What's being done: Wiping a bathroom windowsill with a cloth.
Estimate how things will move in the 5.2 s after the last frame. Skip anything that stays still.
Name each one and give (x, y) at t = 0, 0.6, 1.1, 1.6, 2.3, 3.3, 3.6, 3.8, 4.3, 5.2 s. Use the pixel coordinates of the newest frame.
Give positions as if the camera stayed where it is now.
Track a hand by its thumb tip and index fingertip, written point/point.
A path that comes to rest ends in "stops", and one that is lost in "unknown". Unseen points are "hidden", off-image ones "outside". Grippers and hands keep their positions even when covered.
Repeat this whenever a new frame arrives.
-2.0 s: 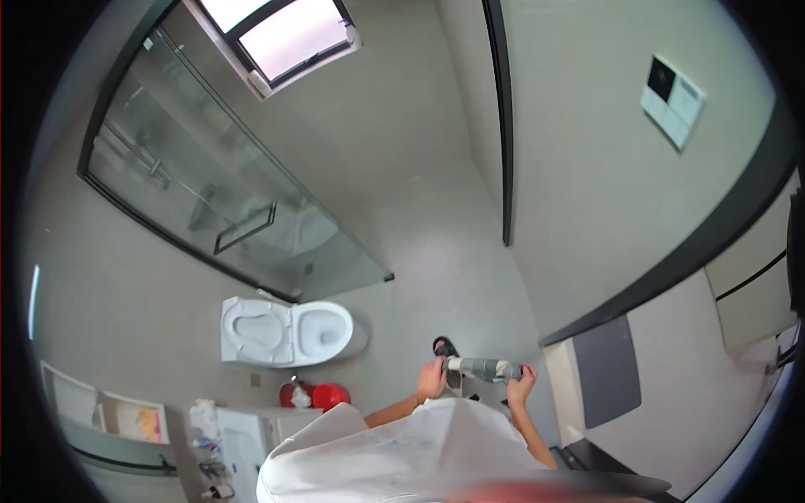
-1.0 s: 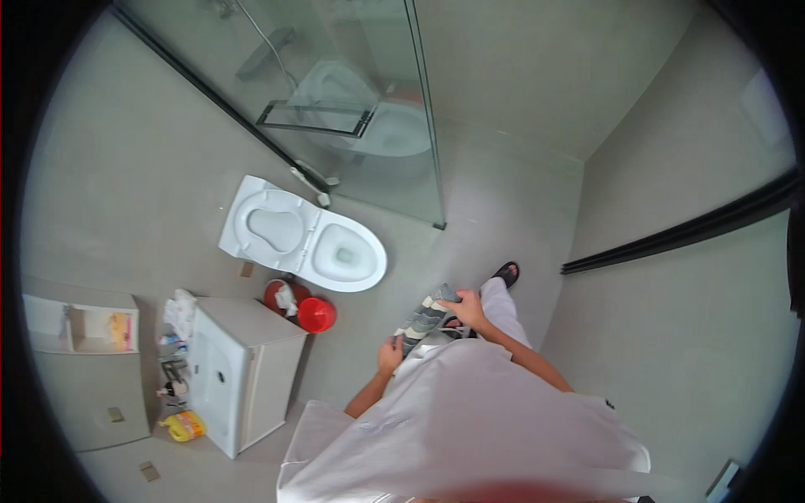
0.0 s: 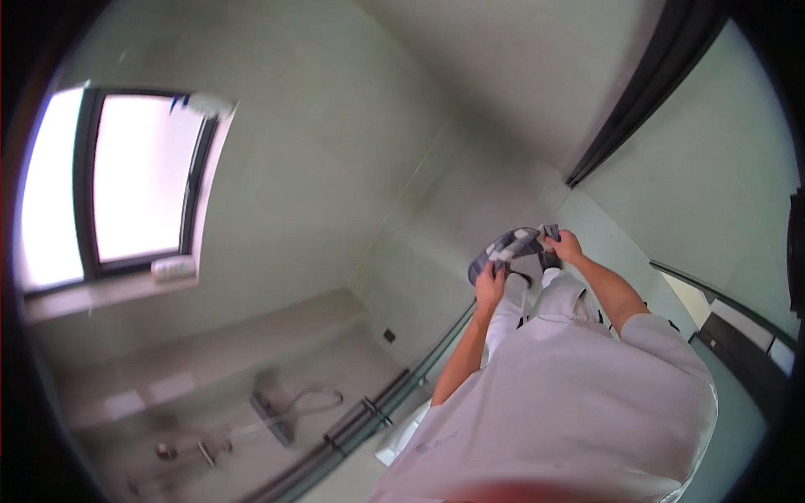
gray and cream striped cloth: (513, 244) (478, 237) (393, 244) (211, 187) (219, 194) (211, 224) (221, 186) (220, 185) (212, 229) (192, 216)
left hand: (501, 266)/(495, 262) (444, 246)/(443, 247) (386, 267)/(388, 271) (198, 217)/(193, 222) (220, 202)/(212, 202) (206, 242)/(205, 240) (222, 194)/(216, 188) (223, 192)/(215, 187) (211, 248)/(208, 246) (195, 229)/(190, 222)
right hand: (544, 239)/(553, 242) (502, 236)/(518, 232) (397, 215)/(390, 205) (225, 157)/(213, 138) (229, 209)/(216, 179) (215, 235)/(206, 216) (225, 173)/(221, 161) (224, 170)/(220, 159) (217, 236)/(207, 221) (194, 209)/(193, 201)

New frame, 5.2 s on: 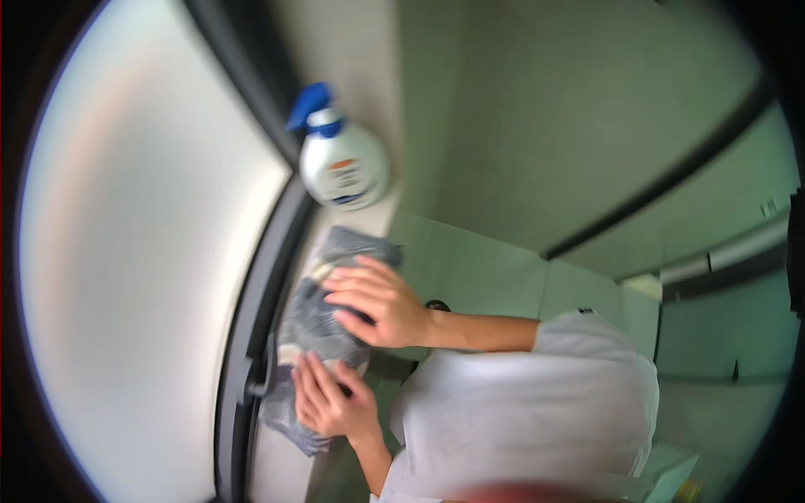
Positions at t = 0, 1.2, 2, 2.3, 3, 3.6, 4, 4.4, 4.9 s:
gray and cream striped cloth: (324, 337) (336, 342) (336, 343) (335, 342) (333, 343) (342, 318) (338, 336) (323, 369) (339, 329)
left hand: (335, 363)/(308, 355) (356, 364)/(328, 361) (357, 363)/(331, 360) (354, 363)/(330, 358) (342, 361)/(317, 356) (356, 335)/(319, 333) (360, 347)/(319, 347) (327, 385)/(294, 387) (356, 343)/(320, 332)
right hand: (342, 317)/(335, 302) (354, 322)/(345, 308) (353, 324)/(343, 310) (350, 322)/(340, 309) (345, 320)/(333, 310) (358, 286)/(340, 271) (352, 312)/(334, 299) (341, 364)/(316, 344) (347, 325)/(326, 299)

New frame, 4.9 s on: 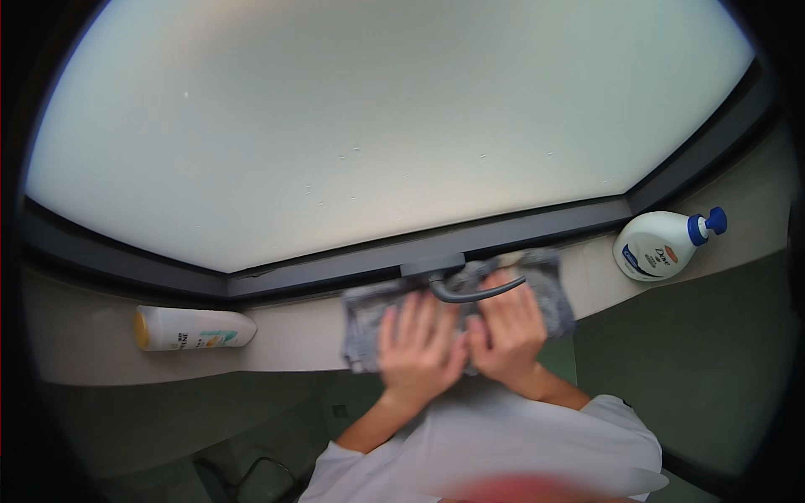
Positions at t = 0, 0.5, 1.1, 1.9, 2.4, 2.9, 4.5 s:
gray and cream striped cloth: (459, 317) (388, 327) (454, 315) (500, 300) (513, 289) (497, 288) (503, 282)
left hand: (454, 338)/(443, 300) (352, 343)/(337, 315) (447, 336)/(424, 300) (476, 310)/(459, 285) (494, 313)/(480, 278) outside outside
right hand: (469, 323)/(480, 288) (394, 368)/(400, 315) (496, 313)/(498, 288) (530, 296)/(540, 272) (537, 280)/(548, 264) (535, 263)/(542, 257) (545, 265)/(548, 250)

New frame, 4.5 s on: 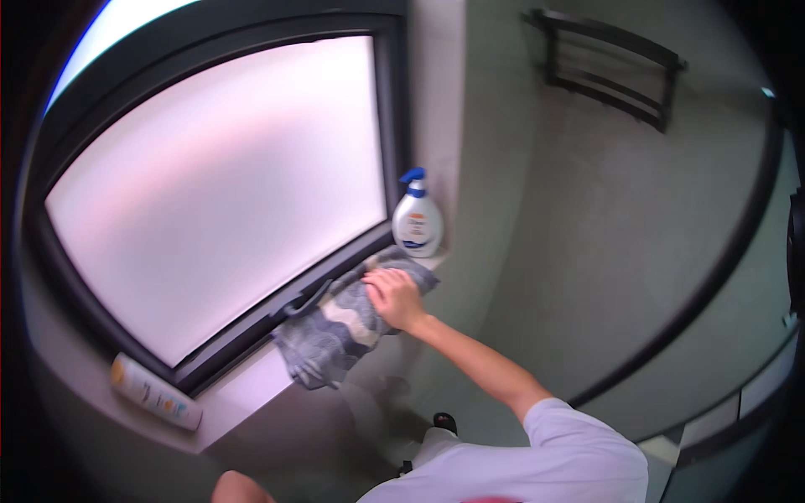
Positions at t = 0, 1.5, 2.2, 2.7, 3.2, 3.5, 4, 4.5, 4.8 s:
gray and cream striped cloth: (352, 317) (347, 323) (344, 323) (352, 326) (371, 285) (359, 312) (343, 323) (291, 369) (289, 372)
right hand: (369, 288)/(367, 281) (361, 306)/(354, 289) (359, 306)/(352, 288) (368, 315)/(359, 296) (354, 316)/(345, 299) (361, 313)/(354, 294) (360, 308)/(351, 292) (306, 362)/(293, 341) (307, 374)/(293, 348)

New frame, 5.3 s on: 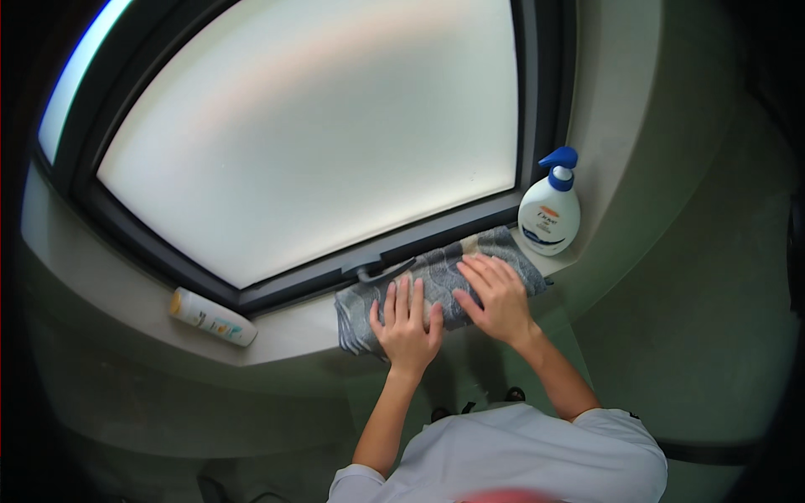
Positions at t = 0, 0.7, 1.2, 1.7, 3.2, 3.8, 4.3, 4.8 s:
gray and cream striped cloth: (440, 289) (349, 322) (354, 324) (437, 301) (423, 298) (353, 320) (439, 296) (357, 320)
left hand: (434, 307)/(416, 283) (345, 345)/(328, 328) (344, 345)/(332, 327) (450, 324)/(425, 291) (428, 340)/(405, 290) (357, 358)/(321, 323) (441, 335)/(419, 293) (365, 353)/(337, 311)
right hand: (453, 297)/(462, 265) (364, 350)/(342, 311) (380, 352)/(364, 325) (475, 307)/(473, 278) (459, 316)/(450, 283) (383, 346)/(358, 314) (476, 330)/(470, 283) (384, 344)/(365, 315)

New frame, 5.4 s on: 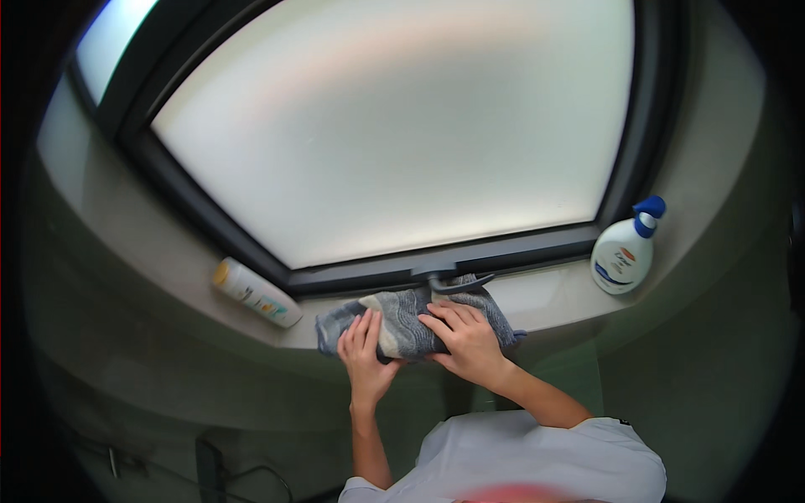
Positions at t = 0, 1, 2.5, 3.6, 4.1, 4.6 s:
gray and cream striped cloth: (415, 323) (451, 320) (482, 313) (451, 318) (473, 315) (368, 328)
left hand: (406, 359)/(378, 316) (436, 361)/(417, 316) (476, 321)/(457, 294) (416, 324)/(409, 306) (454, 322)/(445, 301) (345, 334)/(340, 318)
right hand: (434, 355)/(424, 317) (472, 320)/(480, 307) (517, 300)/(524, 285) (477, 307)/(484, 296) (509, 302)/(511, 293) (380, 340)/(382, 321)

